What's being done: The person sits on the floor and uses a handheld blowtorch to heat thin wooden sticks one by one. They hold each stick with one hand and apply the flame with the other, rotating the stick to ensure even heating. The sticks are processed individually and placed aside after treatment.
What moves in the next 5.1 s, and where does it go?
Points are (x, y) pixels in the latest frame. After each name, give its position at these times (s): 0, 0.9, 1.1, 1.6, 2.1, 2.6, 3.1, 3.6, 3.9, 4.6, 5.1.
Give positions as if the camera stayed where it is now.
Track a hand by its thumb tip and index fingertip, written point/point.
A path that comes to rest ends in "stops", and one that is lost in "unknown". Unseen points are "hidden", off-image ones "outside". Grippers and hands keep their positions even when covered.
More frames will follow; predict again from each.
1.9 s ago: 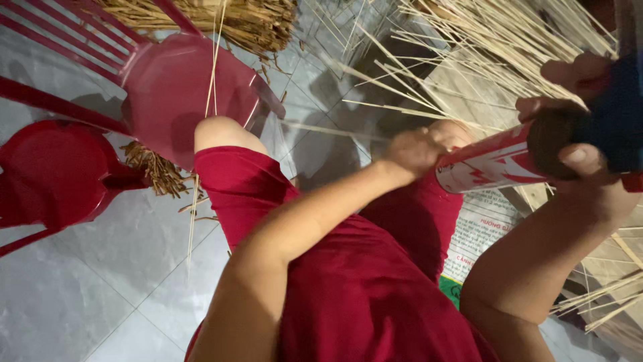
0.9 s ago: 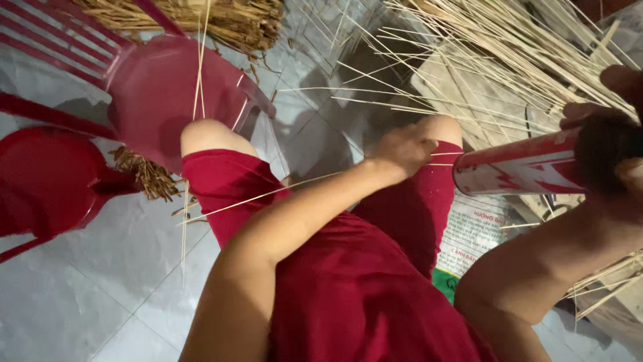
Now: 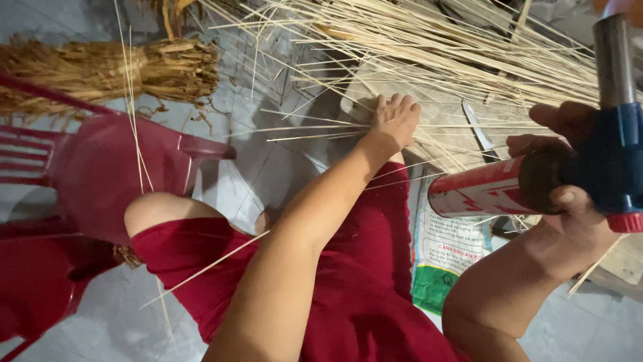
blowtorch with blue head and red-white gas canister: (548, 181) (509, 179) (470, 173) (341, 182) (282, 193) (273, 202) (261, 228) (339, 187) (411, 163) (330, 206) (284, 238)
thin wooden stick: (141, 161) (141, 161) (141, 161) (141, 161) (133, 191) outside (63, 202) (145, 255) (135, 239) (129, 189) (82, 214)
small bunch of thin wooden sticks: (397, 126) (393, 180) (372, 193) (292, 255) stops
left hand: (408, 136)/(412, 110) (433, 182)/(433, 167) (417, 196)/(421, 168) (179, 150)/(180, 149) (161, 186)/(159, 192) (93, 172)/(93, 157) (217, 174)/(226, 159) (212, 191)/(221, 178) (145, 199)/(148, 188) (168, 169)/(175, 155) (162, 165)/(160, 164)
right hand: (549, 193)/(576, 120) (523, 190)/(542, 119) (483, 184)/(485, 109) (343, 193)/(326, 116) (274, 207)/(257, 143) (267, 222)/(248, 156) (262, 268)/(230, 180) (342, 216)/(318, 99) (422, 172)/(433, 73) (332, 229)/(311, 154) (281, 272)/(257, 207)

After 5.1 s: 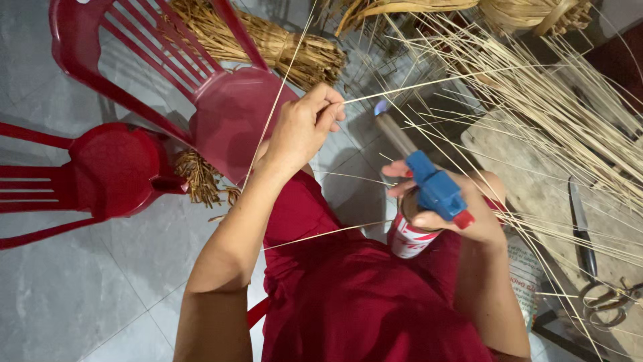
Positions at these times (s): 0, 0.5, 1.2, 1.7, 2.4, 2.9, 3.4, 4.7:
blowtorch with blue head and red-white gas canister: (424, 201) (423, 196) (453, 189) (468, 189) (486, 188) (496, 191) (471, 164) (439, 202)
thin wooden stick: (447, 79) (448, 81) (467, 75) (476, 75) (470, 81) (460, 92) (460, 113) (473, 67)
left hand: (339, 105)/(337, 103) (339, 109)/(337, 107) (319, 111)/(318, 110) (302, 113)/(301, 111) (289, 115)/(289, 112) (278, 117)/(279, 114) (257, 148)/(257, 143) (349, 126)/(353, 119)
right hand: (417, 227)/(401, 169) (413, 216)/(399, 160) (447, 203)/(437, 153) (463, 200)/(456, 150) (481, 196)/(480, 144) (500, 198)/(496, 138) (472, 177)/(465, 118) (432, 230)/(414, 185)

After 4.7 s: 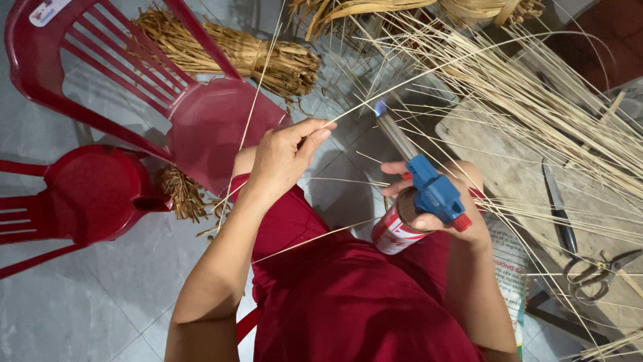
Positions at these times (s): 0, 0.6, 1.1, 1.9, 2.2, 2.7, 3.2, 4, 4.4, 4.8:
blowtorch with blue head and red-white gas canister: (420, 201) (442, 188) (439, 187) (464, 182) (463, 151) (428, 160) (437, 191) (451, 183) (444, 184) (465, 176)
thin wooden stick: (417, 77) (413, 82) (412, 84) (405, 86) (406, 105) (400, 133) (398, 93) (399, 95) (395, 93) (392, 97)
left hand: (327, 132)/(330, 124) (321, 139)/(325, 130) (316, 143)/(320, 135) (301, 153)/(306, 142) (297, 163)/(305, 154) (331, 168)/(337, 150) (331, 135)/(335, 125) (322, 141)/(325, 131) (317, 142)/(319, 132) (312, 145)/(316, 134)
right hand: (415, 229)/(396, 186) (442, 201)/(430, 148) (438, 206)/(425, 152) (468, 193)/(455, 137) (471, 164)/(455, 107) (430, 172)/(422, 108) (438, 212)/(423, 153) (451, 192)/(444, 134) (445, 199)/(431, 142) (468, 182)/(458, 130)

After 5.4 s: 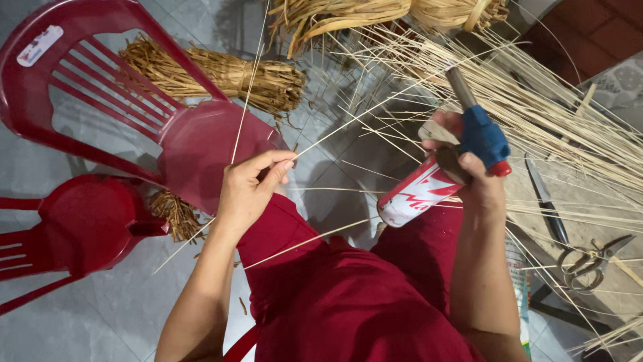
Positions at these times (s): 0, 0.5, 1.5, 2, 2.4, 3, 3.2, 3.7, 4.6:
blowtorch with blue head and red-white gas canister: (459, 158) (453, 126) (415, 173) (434, 160) (428, 172) (453, 153) (444, 162) (471, 138) (421, 161)
thin wooden stick: (360, 116) (347, 141) (365, 81) (376, 82) (375, 85) (368, 93) (375, 88) (365, 113) (384, 113)
left hand: (290, 164)/(293, 154) (273, 179)/(279, 171) (313, 122)/(316, 114) (309, 132)/(312, 124) (305, 136)/(309, 128) (302, 141)/(307, 132) (302, 142)/(306, 134) (292, 156)/(297, 148) (339, 140)/(343, 135)
right hand: (464, 158)/(452, 112) (463, 121)/(446, 76) (416, 191)/(394, 140) (434, 169)/(419, 122) (431, 186)/(408, 129) (455, 158)/(443, 108) (447, 167)/(432, 118) (483, 137)/(466, 91) (424, 172)/(410, 110)

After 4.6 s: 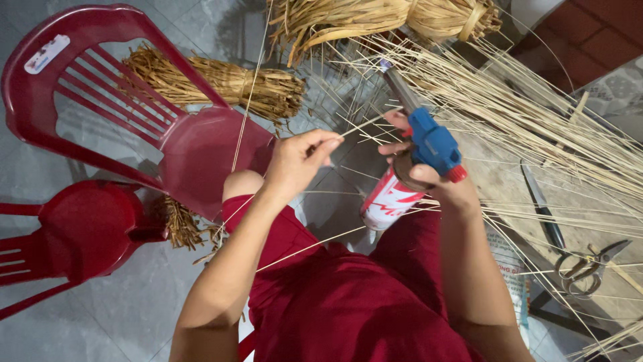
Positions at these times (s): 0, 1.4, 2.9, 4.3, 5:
blowtorch with blue head and red-white gas canister: (415, 164) (459, 154) (404, 174) (419, 191) (586, 242)
thin wooden stick: (380, 117) (371, 102) (380, 138) (384, 152) (398, 157)
left hand: (335, 144)/(339, 138) (304, 151)/(308, 144) (354, 158)/(356, 155) (349, 169)/(354, 160) (380, 163)/(385, 157)
right hand: (417, 174)/(405, 114) (462, 157)/(453, 106) (411, 185)/(393, 126) (420, 204)/(403, 146) (622, 241)/(606, 213)

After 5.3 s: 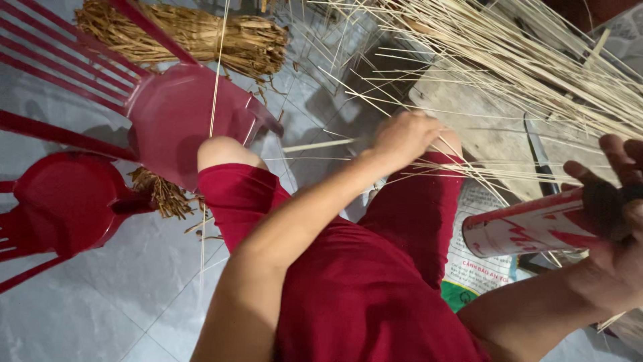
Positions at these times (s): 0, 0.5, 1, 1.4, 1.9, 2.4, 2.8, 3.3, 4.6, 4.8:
blowtorch with blue head and red-white gas canister: (588, 213) (590, 216) (512, 171) (461, 157) (407, 153) (405, 155) (398, 151) (396, 151) (344, 157) (377, 152)
thin wooden stick: (214, 106) (214, 106) (214, 106) (214, 106) (214, 106) (214, 106) (204, 120) (199, 130) (309, 117) (341, 105)
left hand: (439, 131)/(439, 132) (444, 131)/(444, 132) (372, 113)/(374, 103) (187, 141)/(188, 139) (202, 149)/(201, 148) (200, 152)/(196, 152) (201, 156)/(199, 154) (201, 153)/(198, 150) (281, 149)/(290, 134) (272, 150)/(282, 138)
right hand: (629, 205)/(635, 162) (626, 199)/(629, 165) (517, 170)/(519, 118) (459, 161)/(464, 106) (397, 164)/(395, 103) (396, 163)/(391, 104) (390, 161)/(382, 106) (386, 159)/(380, 106) (341, 186)/(315, 107) (370, 180)/(352, 96)

